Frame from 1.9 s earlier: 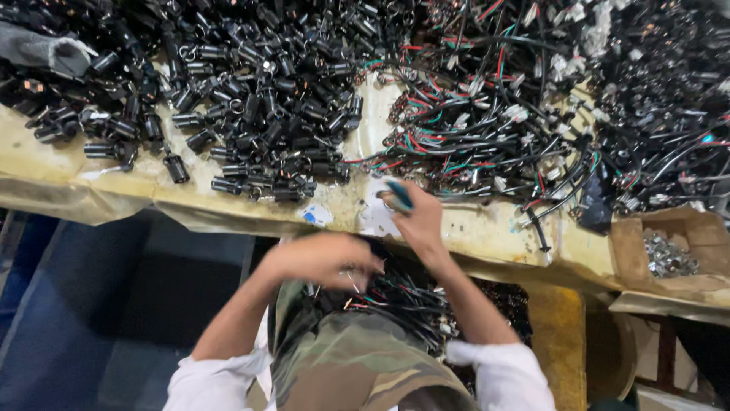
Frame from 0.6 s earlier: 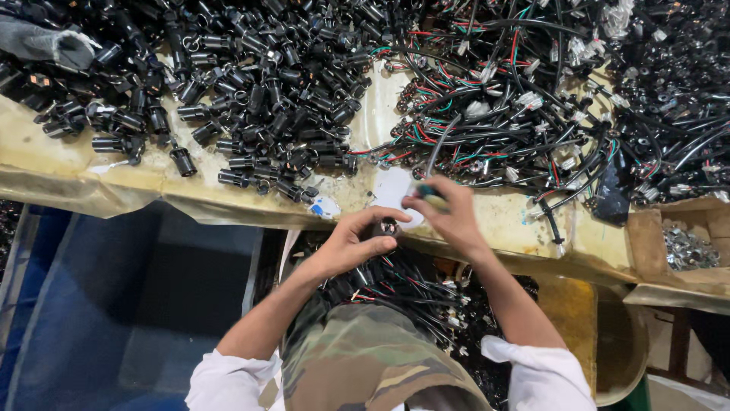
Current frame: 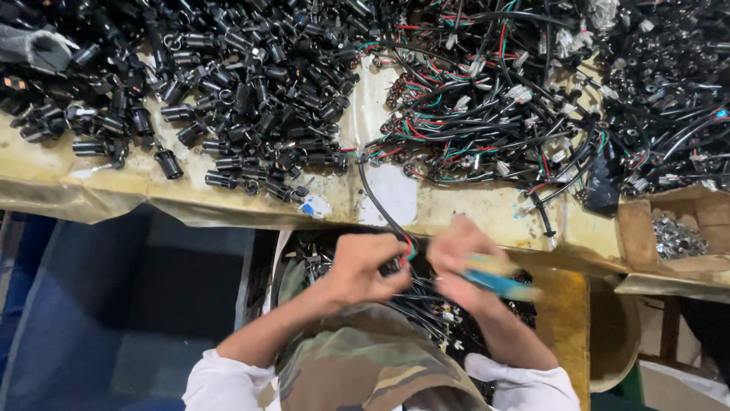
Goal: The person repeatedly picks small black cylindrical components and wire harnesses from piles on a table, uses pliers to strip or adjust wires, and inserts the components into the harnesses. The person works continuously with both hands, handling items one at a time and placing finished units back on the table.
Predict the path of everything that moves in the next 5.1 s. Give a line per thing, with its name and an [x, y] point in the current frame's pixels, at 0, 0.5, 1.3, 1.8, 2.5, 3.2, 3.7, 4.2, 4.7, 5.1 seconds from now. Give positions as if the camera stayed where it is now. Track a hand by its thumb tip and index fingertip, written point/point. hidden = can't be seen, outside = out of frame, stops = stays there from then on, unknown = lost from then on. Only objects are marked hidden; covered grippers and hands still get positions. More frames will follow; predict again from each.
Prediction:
blue-handled pliers: [493, 282] [485, 209] [390, 199] [387, 211] [415, 261] [483, 294] [293, 172] [617, 194] [669, 156] [380, 208]
black cylindrical component: [390, 265] [380, 290] hidden hidden hidden hidden hidden hidden hidden hidden
black wire harness: [376, 203] [413, 236] hidden hidden hidden hidden hidden hidden hidden hidden
black cylindrical component: hidden [339, 162] [329, 158] [365, 201] [379, 259] [394, 302] hidden hidden hidden hidden
black wire harness: hidden hidden [450, 141] [448, 156] [381, 204] [377, 233] [395, 297] hidden hidden hidden
black cylindrical component: hidden hidden hidden hidden hidden hidden [268, 188] [285, 187] [343, 200] [337, 225]
black wire harness: hidden hidden hidden hidden [365, 178] [365, 178] [380, 167] [459, 218] [545, 101] hidden
left hand: [407, 276]/[406, 255] [389, 314]/[392, 298] [329, 170]/[326, 152] [371, 214]/[370, 188] [396, 284]/[396, 267] [417, 314]/[407, 294] [347, 308]/[366, 276] [285, 201]/[280, 177] [355, 216]/[340, 186] [360, 236]/[334, 207]
right hand: [435, 274]/[441, 260] [470, 205]/[456, 213] [391, 213]/[401, 194] [392, 221]/[398, 202] [384, 263]/[394, 250] [493, 281]/[452, 291] [301, 181]/[302, 162] [550, 188]/[548, 161] [597, 127]/[589, 110] [394, 212]/[390, 197]

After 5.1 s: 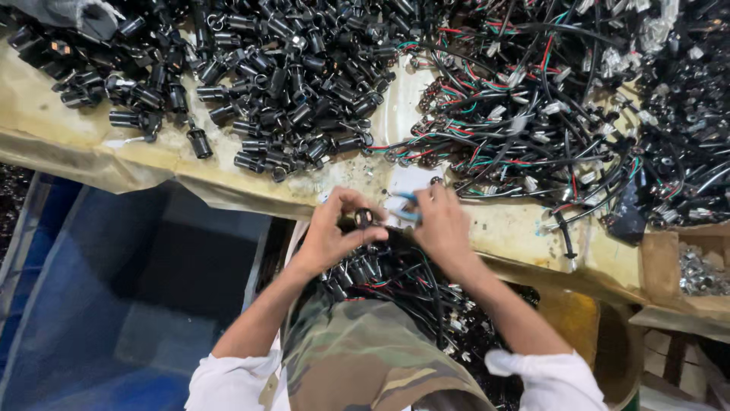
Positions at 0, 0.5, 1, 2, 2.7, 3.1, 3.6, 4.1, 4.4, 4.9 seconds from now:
blue-handled pliers: [406, 207] [408, 217] [437, 258] [446, 204] [612, 243] [426, 196] [466, 211] [418, 210] [435, 248] [522, 291]
black cylindrical component: [363, 218] [370, 224] [400, 274] hidden hidden hidden hidden hidden hidden hidden
black wire harness: hidden [473, 179] [428, 192] [426, 299] hidden hidden hidden hidden hidden hidden
black cylindrical component: hidden hidden hidden hidden [377, 164] [384, 199] [394, 239] [387, 226] [394, 256] [423, 306]
black wire harness: hidden hidden hidden hidden hidden hidden [493, 158] [472, 155] [435, 192] [429, 226]
left hand: [386, 232]/[364, 200] [380, 229]/[384, 228] [411, 289]/[398, 268] [376, 303]/[403, 280] [386, 176]/[381, 148] [388, 207]/[391, 181] [412, 256]/[422, 228] [402, 247]/[416, 221] [407, 279]/[405, 261] [429, 314]/[427, 293]
right hand: [419, 213]/[417, 196] [402, 218]/[412, 207] [412, 269]/[419, 253] [452, 210]/[460, 192] [552, 210]/[556, 210] [429, 206]/[431, 187] [432, 210]/[450, 205] [416, 221]/[426, 207] [417, 258]/[426, 247] [555, 314]/[494, 300]

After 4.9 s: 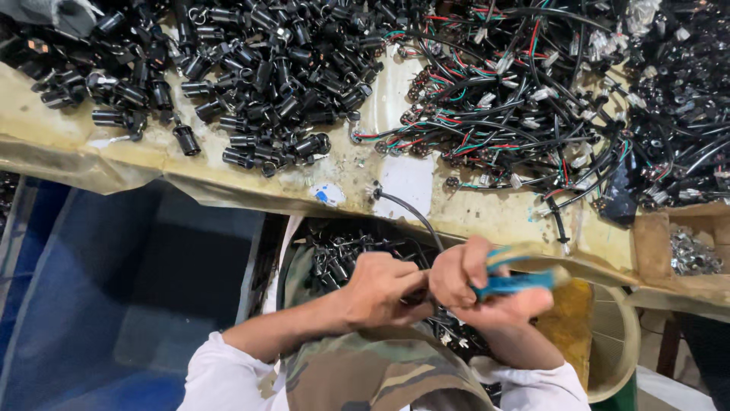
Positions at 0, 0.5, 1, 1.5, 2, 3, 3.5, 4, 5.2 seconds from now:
blue-handled pliers: [511, 274] [412, 128] [390, 198] [393, 197] [450, 178] [436, 260] [511, 264] [431, 119] [455, 176]
black cylindrical component: [415, 295] [371, 298] hidden hidden hidden hidden hidden hidden hidden
black wire harness: [417, 215] [412, 320] hidden hidden hidden hidden hidden hidden hidden
black cylindrical component: [313, 144] [313, 144] [307, 142] [343, 166] [356, 197] [397, 268] [418, 290] [374, 292] hidden
black wire harness: hidden hidden [410, 155] [420, 150] [398, 179] [390, 204] [412, 219] [430, 302] hidden
left hand: [422, 303]/[418, 282] [371, 318]/[390, 305] [312, 155]/[305, 135] [362, 174]/[346, 148] [384, 214]/[379, 192] [413, 278]/[410, 261] [427, 300]/[422, 286] [370, 311]/[398, 290] [392, 203]/[403, 179]
right hand: [544, 295]/[484, 285] [385, 156]/[400, 149] [393, 205]/[385, 188] [394, 207]/[397, 186] [425, 189]/[433, 181] [414, 253]/[412, 241] [540, 287]/[478, 279] [420, 138]/[434, 131] [416, 190]/[430, 177]

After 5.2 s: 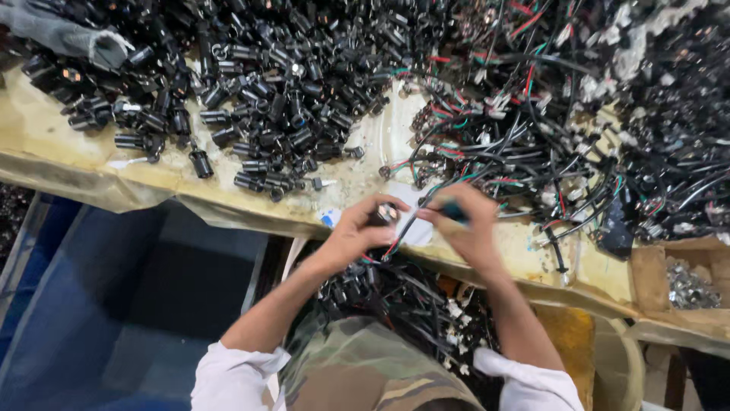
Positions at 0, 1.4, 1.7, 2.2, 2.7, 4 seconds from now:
blue-handled pliers: [453, 210] [387, 271] [430, 237] [390, 235] [398, 235] [523, 308]
black cylindrical component: [386, 213] [380, 315] hidden hidden hidden hidden
black wire harness: [408, 225] [421, 338] hidden hidden hidden hidden
black cylindrical component: hidden hidden hidden [362, 193] [367, 222] [411, 312]
black wire harness: hidden [419, 211] [432, 196] [431, 185] [437, 185] [422, 245]
left hand: [394, 233]/[405, 211] [365, 337]/[388, 321] [336, 181]/[337, 163] [365, 203]/[359, 180] [384, 235]/[378, 215] [421, 320]/[418, 304]
right hand: [416, 222]/[430, 210] [390, 267]/[387, 254] [402, 239]/[407, 235] [389, 236]/[396, 224] [402, 237]/[404, 222] [496, 318]/[475, 308]

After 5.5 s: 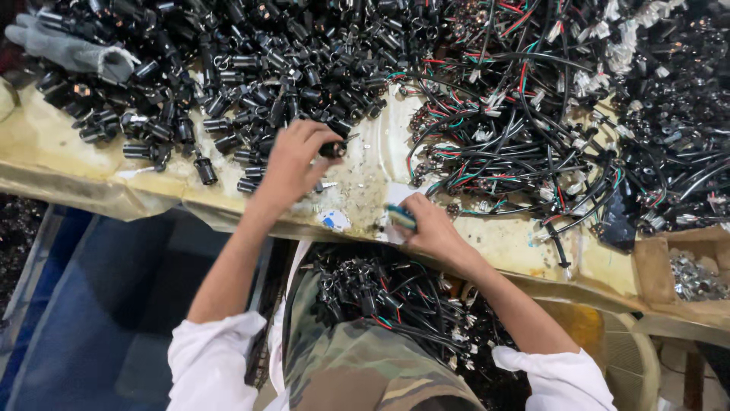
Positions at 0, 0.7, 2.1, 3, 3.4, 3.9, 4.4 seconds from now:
blue-handled pliers: [400, 219] [449, 209] [441, 158] [404, 229] [454, 266] [493, 289] [495, 249]
black cylindrical component: [332, 148] [378, 219] [384, 300] hidden hidden hidden hidden
black wire harness: [439, 185] [419, 226] [421, 320] hidden hidden hidden hidden
black cylindrical component: hidden hidden hidden [369, 192] [399, 270] [391, 286] [401, 311]
black wire harness: hidden hidden hidden [458, 196] [433, 217] [411, 227] [433, 251]
left hand: [331, 163]/[334, 144] [386, 232]/[399, 207] [375, 322]/[402, 303] [386, 197]/[367, 177] [414, 290]/[410, 267] [409, 290]/[406, 276] [406, 330]/[408, 314]
right hand: [398, 226]/[401, 211] [418, 219]/[427, 209] [442, 168]/[450, 152] [407, 238]/[409, 220] [425, 275]/[435, 260] [452, 277]/[448, 279] [492, 248]/[471, 264]

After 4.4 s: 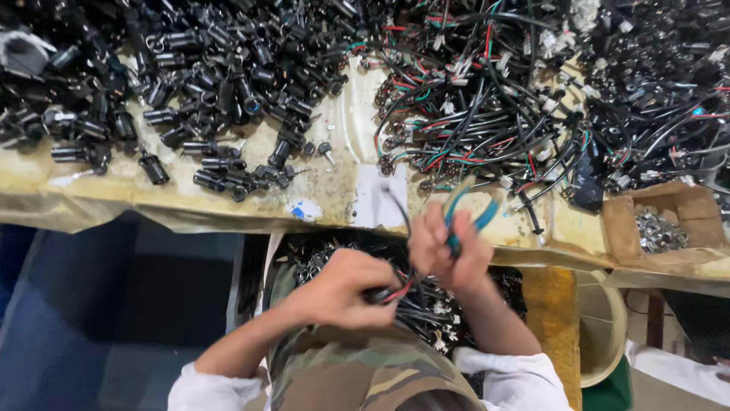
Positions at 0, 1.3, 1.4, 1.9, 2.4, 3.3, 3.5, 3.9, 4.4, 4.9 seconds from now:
blue-handled pliers: [465, 219] [434, 80] [432, 82] [434, 88] [435, 111] [370, 142] [380, 168] [367, 162] [371, 155] [411, 159]
black cylindrical component: hidden hidden hidden hidden hidden hidden [340, 54] [326, 115] [340, 196] [349, 202]
black wire harness: hidden hidden hidden hidden hidden [429, 91] [423, 106] [413, 107] [415, 111] [399, 142]
left hand: [384, 312]/[385, 295] [325, 30]/[326, 2] outside [360, 17]/[350, 6] [357, 41]/[359, 1] [334, 56]/[337, 52] [330, 64]/[328, 48] [350, 115]/[338, 91] [350, 209]/[343, 187] [364, 216]/[370, 199]
right hand: [462, 219]/[444, 238] [431, 86]/[448, 73] [430, 85]/[447, 74] [430, 92]/[444, 82] [427, 114]/[441, 99] [381, 141]/[376, 125] [385, 164]/[383, 154] [376, 164]/[372, 145] [386, 169]/[380, 152] [394, 170]/[401, 160]

